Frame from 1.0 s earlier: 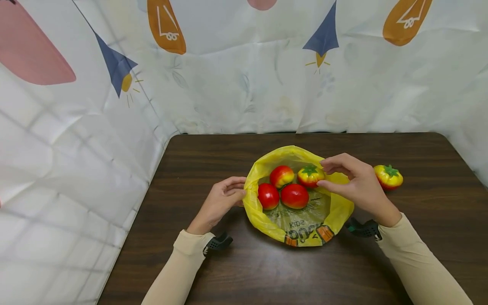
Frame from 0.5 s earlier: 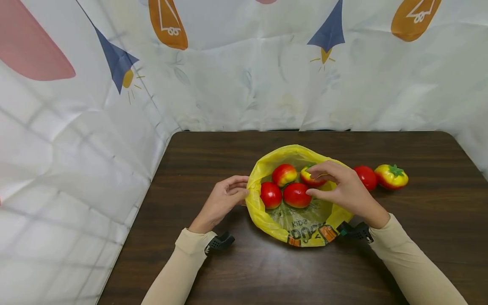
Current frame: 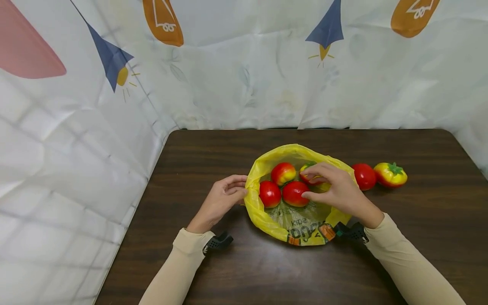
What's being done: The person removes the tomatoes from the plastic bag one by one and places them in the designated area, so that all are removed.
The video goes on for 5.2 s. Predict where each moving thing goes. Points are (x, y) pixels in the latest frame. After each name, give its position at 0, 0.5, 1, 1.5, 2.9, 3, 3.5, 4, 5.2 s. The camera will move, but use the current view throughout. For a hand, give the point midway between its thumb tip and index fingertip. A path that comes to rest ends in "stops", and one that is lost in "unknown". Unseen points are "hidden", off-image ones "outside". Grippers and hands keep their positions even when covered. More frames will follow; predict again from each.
red tomato: (296, 194) (296, 194) (296, 194) (296, 193) (302, 189) (304, 187) (311, 181) (320, 175) (383, 177)
right hand: (297, 188) (296, 191) (295, 194) (293, 194) (300, 193) (302, 191) (310, 184) (320, 179) (389, 184)

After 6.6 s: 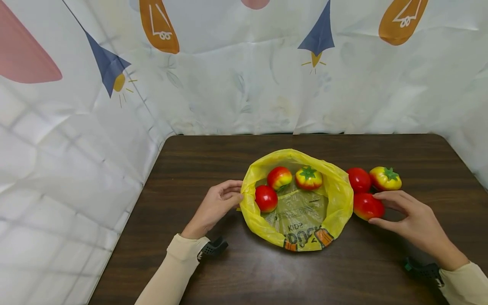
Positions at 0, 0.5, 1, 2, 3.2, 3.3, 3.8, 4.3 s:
right hand: (369, 213) (366, 212) (374, 205) (318, 162) (273, 176) stops

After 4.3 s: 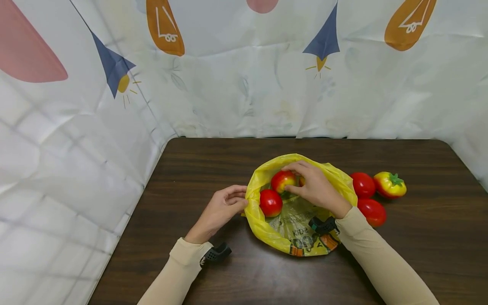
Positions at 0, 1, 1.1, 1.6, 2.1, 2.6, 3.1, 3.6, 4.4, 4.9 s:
red and yellow tomato: (284, 182) (285, 183) (285, 182) (285, 178) (291, 171) (299, 165) (319, 160) (340, 159) (375, 165) (394, 176)
right hand: (277, 181) (280, 182) (280, 182) (283, 179) (291, 172) (302, 166) (321, 160) (344, 160) (381, 168) (400, 179)

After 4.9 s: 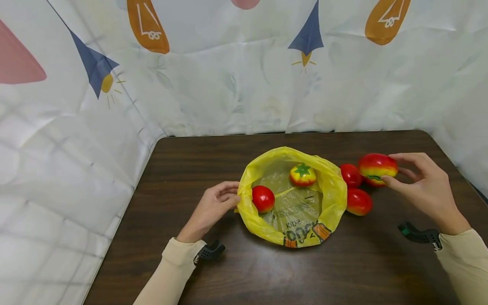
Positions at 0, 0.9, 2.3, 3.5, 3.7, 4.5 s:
red and yellow tomato: (377, 167) (402, 189) (393, 194) (389, 213) stops
right hand: (383, 169) (409, 191) (399, 197) (404, 199) (404, 197) (387, 189)

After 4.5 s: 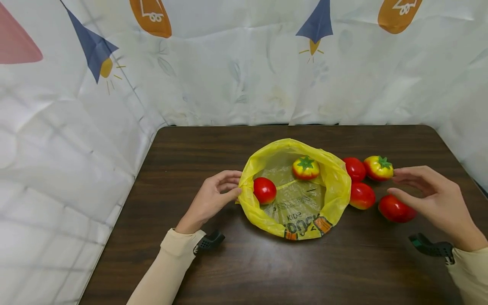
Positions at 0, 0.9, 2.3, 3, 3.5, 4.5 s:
yellow-topped tomato with green stem: (306, 169) (306, 169) (300, 167) (294, 169) (288, 173) (286, 176)
right hand: (392, 186) (334, 169) (298, 167) (296, 168) (289, 171) (285, 176)

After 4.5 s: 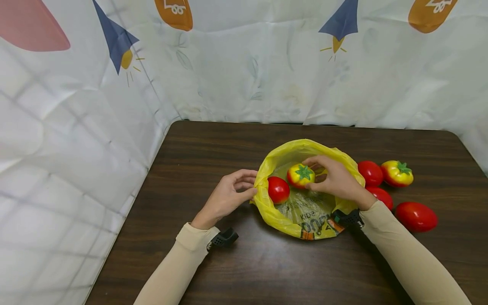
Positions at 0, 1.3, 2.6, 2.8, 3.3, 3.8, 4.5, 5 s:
yellow-topped tomato with green stem: (300, 176) (320, 170) (357, 164) (365, 163) (384, 164) (399, 167) (426, 175) (435, 184)
right hand: (299, 176) (320, 171) (358, 165) (366, 164) (386, 165) (400, 167) (431, 175) (440, 185)

